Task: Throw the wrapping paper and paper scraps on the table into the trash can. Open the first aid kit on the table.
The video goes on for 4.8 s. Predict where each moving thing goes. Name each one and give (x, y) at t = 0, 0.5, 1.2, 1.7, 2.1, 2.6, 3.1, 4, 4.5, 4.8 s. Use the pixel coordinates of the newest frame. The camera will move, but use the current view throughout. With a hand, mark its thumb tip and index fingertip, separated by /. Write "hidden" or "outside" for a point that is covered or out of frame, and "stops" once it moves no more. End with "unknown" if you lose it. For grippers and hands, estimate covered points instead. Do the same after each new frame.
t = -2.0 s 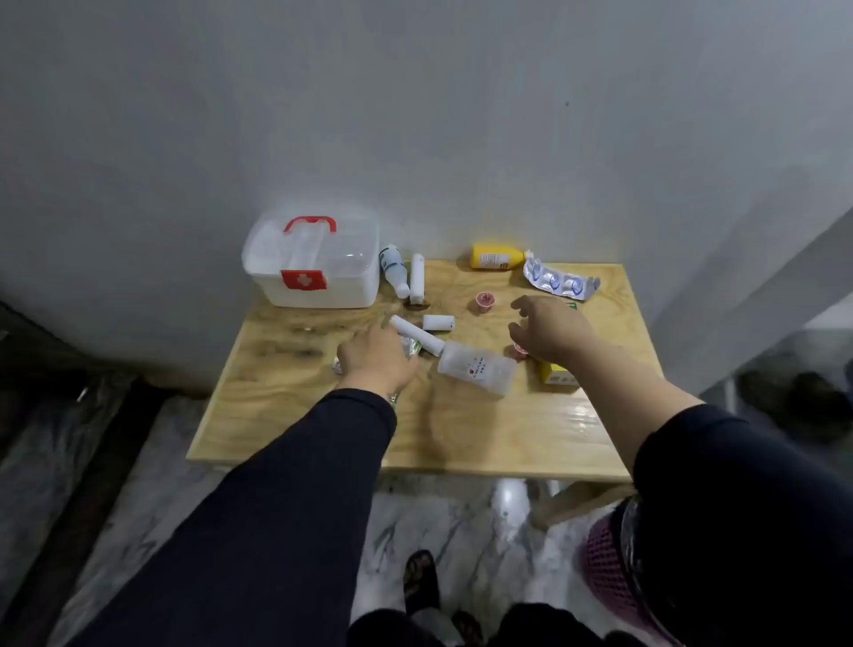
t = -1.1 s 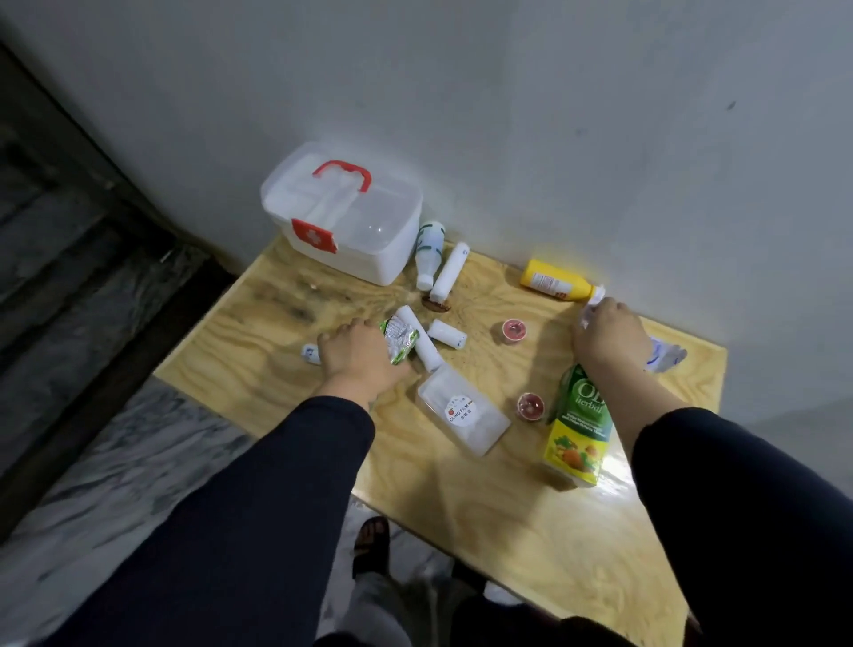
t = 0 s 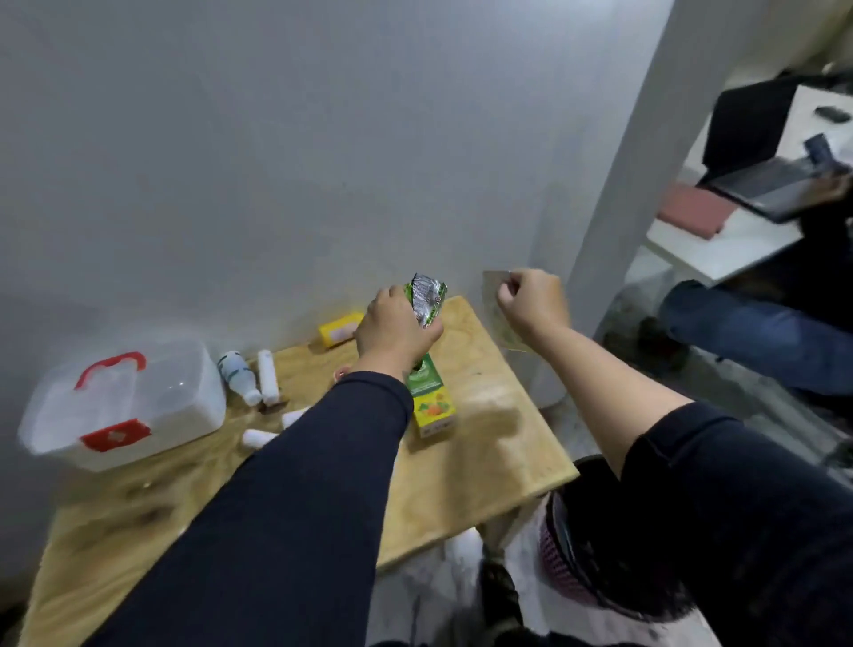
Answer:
green and silver foil wrapper: (425, 297) (617, 365) (593, 555) (593, 555) hidden hidden hidden hidden hidden hidden
silver and blue pill packaging: (498, 304) (687, 373) hidden hidden (611, 574) stops
white first aid kit with clear lid and red handle: (127, 403) (127, 403) (127, 403) (127, 403) (127, 403) (127, 403) (127, 403) (121, 416) (84, 420) (112, 402)
left hand: (438, 314)/(402, 298) (665, 384)/(632, 358) (666, 494)/(639, 464) (653, 441)/(634, 408) (445, 471)/(426, 433) (134, 555)/(119, 492) (85, 456)/(65, 398) (64, 458)/(55, 399) outside/(2, 355) outside
right hand: (510, 283)/(514, 303) (733, 373)/(743, 395) (698, 494)/(693, 488) (685, 437)/(686, 413) (488, 457)/(502, 402) (203, 508)/(220, 442) (130, 434)/(99, 378) (153, 455)/(126, 425) (79, 387)/(76, 339) (124, 415)/(170, 362)

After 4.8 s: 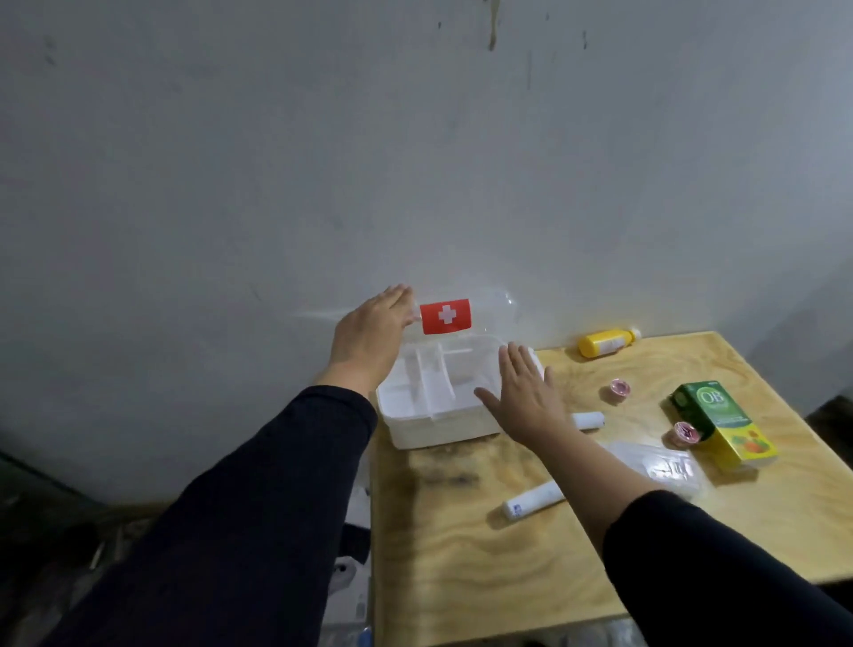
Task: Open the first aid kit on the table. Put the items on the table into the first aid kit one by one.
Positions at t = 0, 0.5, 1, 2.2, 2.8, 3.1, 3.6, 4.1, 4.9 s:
green and yellow OB Herbal box: (722, 426) (722, 426) (722, 426) (725, 412) (647, 360) (552, 362) (471, 384) (459, 390) (472, 401)
left hand: (404, 308)/(407, 277) (417, 305)/(395, 243) (432, 298)/(425, 244) (708, 431)/(686, 401) (566, 387)/(544, 353) (475, 401)/(436, 372) (466, 407)/(419, 382) (468, 408)/(417, 384) (468, 416)/(421, 388)
right hand: (478, 381)/(507, 341) (464, 396)/(494, 351) (487, 391)/(508, 351) (739, 450)/(763, 434) (675, 382)/(677, 335) (579, 375)/(577, 322) (479, 390)/(484, 358) (467, 385)/(462, 364) (659, 491)/(649, 445)

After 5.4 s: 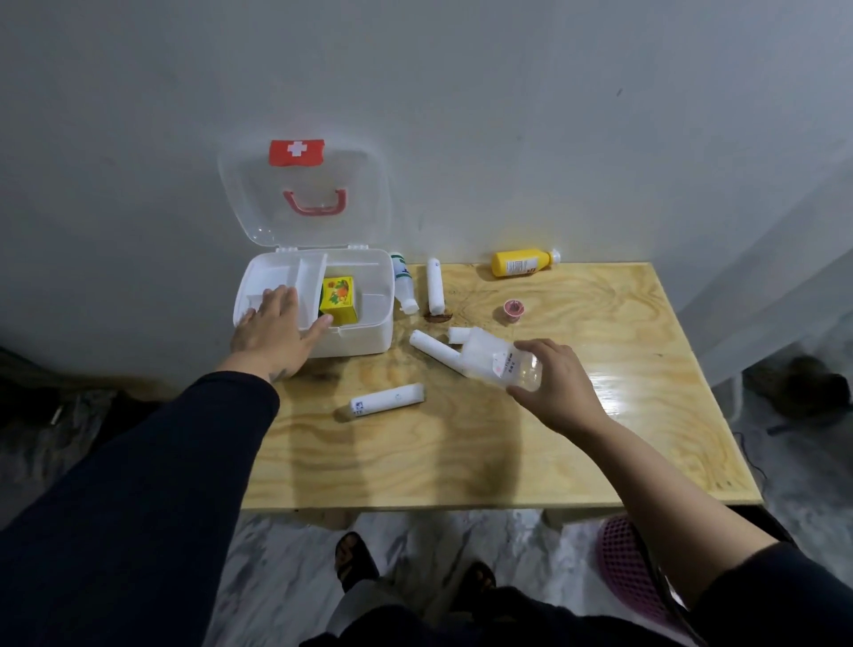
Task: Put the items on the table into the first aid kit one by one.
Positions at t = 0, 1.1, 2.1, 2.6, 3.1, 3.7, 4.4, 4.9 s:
clear plastic bottle: (501, 362) (338, 290) stops
white bottle with green label: (404, 284) (404, 284) (404, 284) (404, 280) (423, 266) (359, 228) (364, 282) (365, 276)
left hand: (325, 315)/(289, 285) (300, 322)/(276, 279) (320, 322)/(287, 278) (319, 319)/(286, 276) (317, 319)/(286, 279) (319, 321)/(284, 281) (320, 320)/(287, 283) (406, 237)/(400, 222)
right hand: (511, 390)/(518, 347) (334, 300)/(336, 273) (427, 294)/(425, 284) (405, 301)/(415, 292) (429, 257)/(431, 236) (359, 198)/(364, 174) (358, 265)/(363, 240) (458, 260)/(460, 246)

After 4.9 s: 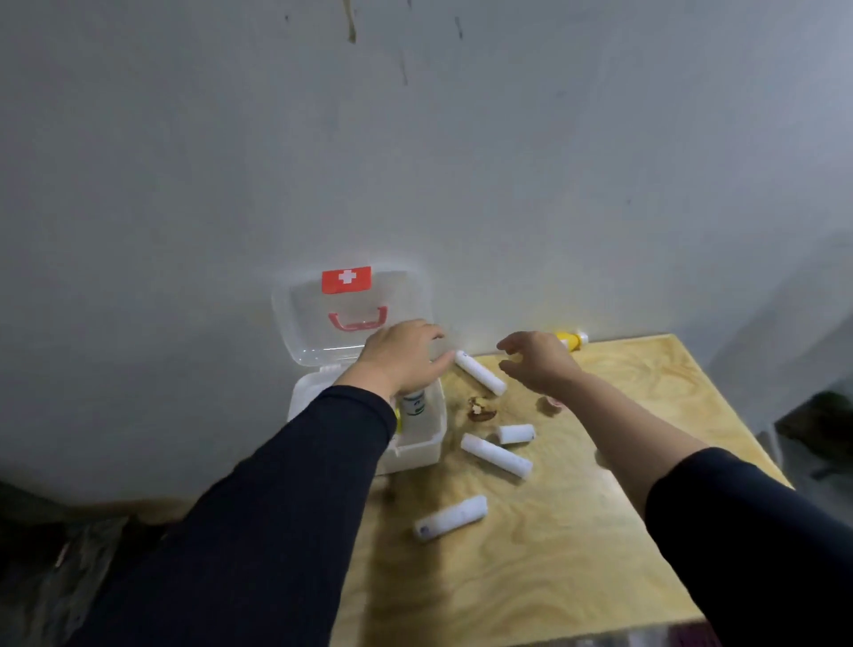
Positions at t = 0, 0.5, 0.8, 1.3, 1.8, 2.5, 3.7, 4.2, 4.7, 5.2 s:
yellow bottle with white cap: (568, 341) (568, 341) (556, 344) (564, 341) (545, 331) (419, 406) stops
long white bandage roll: (450, 518) (450, 518) (450, 518) (450, 518) (450, 518) (450, 518) (438, 512) (447, 465) (383, 375) (374, 409)
long white bandage roll: (496, 455) (496, 455) (496, 455) (496, 455) (496, 455) (496, 455) (438, 485) (450, 452) (372, 365) (371, 399)
left hand: (457, 348)/(444, 331) (538, 368)/(520, 354) (542, 370)/(524, 359) (550, 367)/(527, 357) (513, 375)/(499, 356) (397, 431)/(360, 393) (391, 429)/(358, 392) (392, 429)/(358, 391) (376, 436)/(330, 398) (377, 437)/(331, 397)
right hand: (503, 360)/(500, 345) (599, 361)/(589, 341) (595, 344)/(573, 329) (584, 339)/(579, 333) (543, 305)/(544, 298) (415, 384)/(415, 374) (416, 529)/(420, 482) (435, 479)/(436, 439) (364, 376)/(373, 337) (369, 419)/(366, 384)

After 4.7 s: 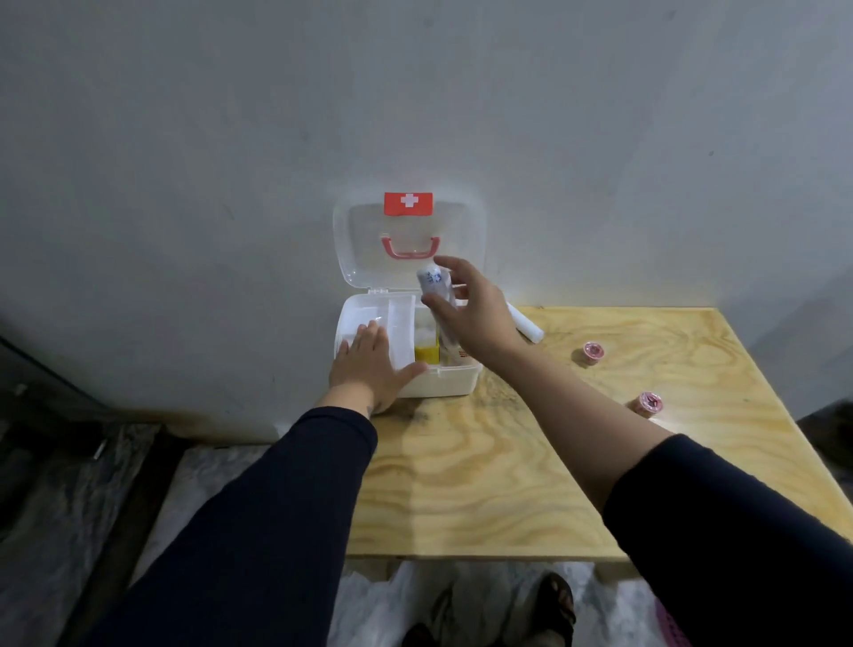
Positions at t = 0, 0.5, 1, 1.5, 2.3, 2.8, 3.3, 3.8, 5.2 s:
long white bandage roll: (441, 296) (420, 335) (428, 353) stops
long white bandage roll: (431, 285) (417, 326) (426, 332) stops
long white bandage roll: (525, 324) (525, 324) (525, 324) (525, 324) (505, 308) (523, 304) (439, 302) (404, 321) (396, 332)
short white bandage roll: (553, 378) (553, 378) (547, 377) (540, 376) (524, 332) (512, 302) (428, 290) hidden hidden
left hand: (422, 359)/(377, 321) (423, 359)/(378, 320) (424, 359)/(379, 318) (430, 360)/(385, 316) (428, 359)/(385, 315) (431, 360)/(385, 317) (395, 361)/(336, 315) (385, 363)/(339, 309) (565, 360)/(563, 341)
right hand: (425, 292)/(436, 258) (416, 343)/(414, 311) (448, 307)/(450, 284) (556, 384)/(539, 374) (527, 317)/(518, 317) (518, 294)/(528, 322) (435, 292)/(444, 304) (407, 314)/(417, 315) (642, 402)/(650, 403)

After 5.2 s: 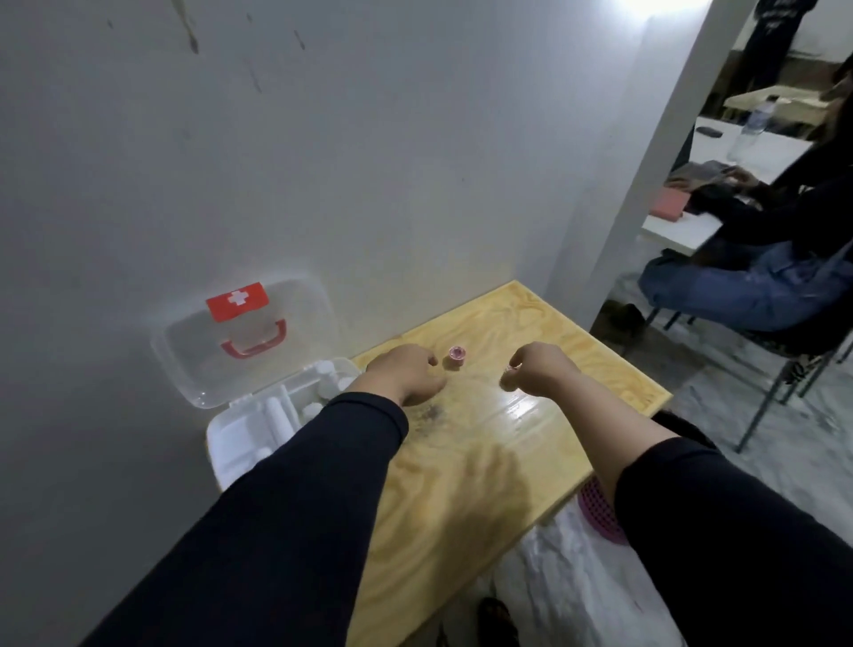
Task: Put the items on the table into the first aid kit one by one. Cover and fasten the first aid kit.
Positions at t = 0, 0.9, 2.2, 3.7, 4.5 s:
white first aid kit with clear lid and red handle: (271, 398) (271, 398) (271, 398) (289, 416) (301, 427)
small red-lidded balm jar: (510, 375) hidden (242, 416) (221, 443) hidden
small red-lidded balm jar: (456, 355) (450, 353) hidden (232, 421) hidden
left hand: (445, 375)/(434, 360) (446, 366)/(430, 362) (278, 471)/(223, 426) (277, 463)/(183, 419) (300, 455)/(236, 406)
right hand: (511, 377)/(515, 374) (459, 350)/(442, 348) (245, 412)/(237, 408) (281, 341)/(264, 322) (325, 459)/(318, 417)

